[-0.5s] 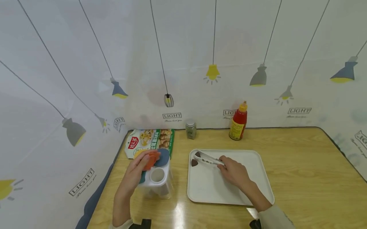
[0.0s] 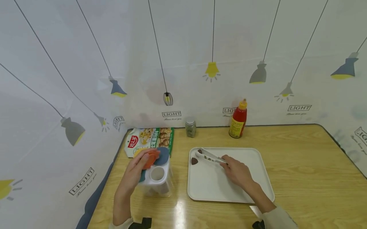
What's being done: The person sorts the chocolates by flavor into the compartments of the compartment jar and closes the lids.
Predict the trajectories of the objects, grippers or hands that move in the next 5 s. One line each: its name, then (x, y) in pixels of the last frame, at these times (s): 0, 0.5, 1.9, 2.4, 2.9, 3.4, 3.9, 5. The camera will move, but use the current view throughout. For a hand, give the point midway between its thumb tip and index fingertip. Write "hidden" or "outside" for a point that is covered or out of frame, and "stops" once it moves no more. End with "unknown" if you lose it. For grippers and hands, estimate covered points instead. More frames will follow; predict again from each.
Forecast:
white and metal tongs: (213, 158) (216, 155) (176, 174) (177, 173) (196, 164) (208, 165) (207, 165) (185, 168)
dark brown chocolate: (200, 151) (201, 146) (157, 169) hidden hidden hidden hidden hidden
dark brown chocolate: (194, 161) (194, 161) (194, 161) (194, 161) (194, 161) (194, 161) (194, 158) (166, 163)
right hand: (219, 160) (221, 158) (190, 175) (192, 175) (206, 168) (214, 169) (213, 168) (198, 171)

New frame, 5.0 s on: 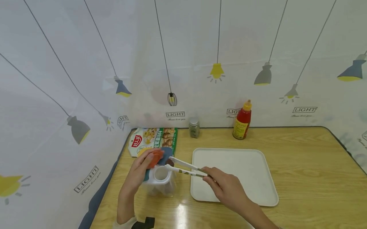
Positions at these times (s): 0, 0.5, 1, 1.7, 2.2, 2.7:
white and metal tongs: (189, 169) (180, 175) (200, 174) (287, 170) stops
orange jar lid: (155, 158) (156, 159) (156, 160) (163, 173) stops
left hand: (158, 149) (159, 150) (160, 151) (170, 156) stops
right hand: (201, 172) (194, 177) (211, 176) (289, 174) (287, 183) (288, 182)

